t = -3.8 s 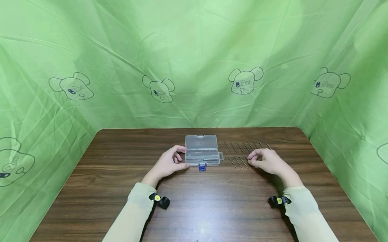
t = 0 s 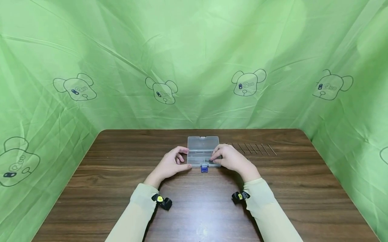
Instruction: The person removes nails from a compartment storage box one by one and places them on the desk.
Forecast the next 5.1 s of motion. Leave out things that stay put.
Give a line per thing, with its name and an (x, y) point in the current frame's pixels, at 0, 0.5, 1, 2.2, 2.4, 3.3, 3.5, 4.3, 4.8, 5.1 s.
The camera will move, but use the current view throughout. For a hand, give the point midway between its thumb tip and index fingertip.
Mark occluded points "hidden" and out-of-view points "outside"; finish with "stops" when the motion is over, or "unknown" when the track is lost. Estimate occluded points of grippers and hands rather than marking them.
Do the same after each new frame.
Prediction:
thin metal nail: hidden hidden hidden hidden hidden hidden (210, 161) (211, 158) (214, 153) (217, 151)
right hand: (211, 162) (211, 163) (211, 162) (213, 163) (212, 164) (211, 164) (211, 164) (213, 161) (217, 155) (220, 153)

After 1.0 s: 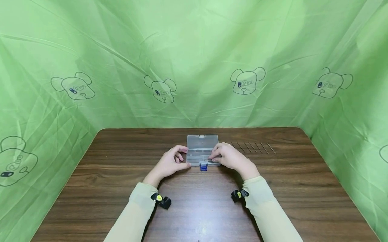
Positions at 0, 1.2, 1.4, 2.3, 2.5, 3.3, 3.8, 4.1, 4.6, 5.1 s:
thin metal nail: hidden hidden hidden hidden (210, 160) (210, 157) (213, 152) (216, 150) (236, 143) (255, 151)
right hand: (210, 161) (212, 162) (211, 162) (210, 162) (211, 163) (212, 159) (216, 153) (219, 152) (238, 145) (256, 153)

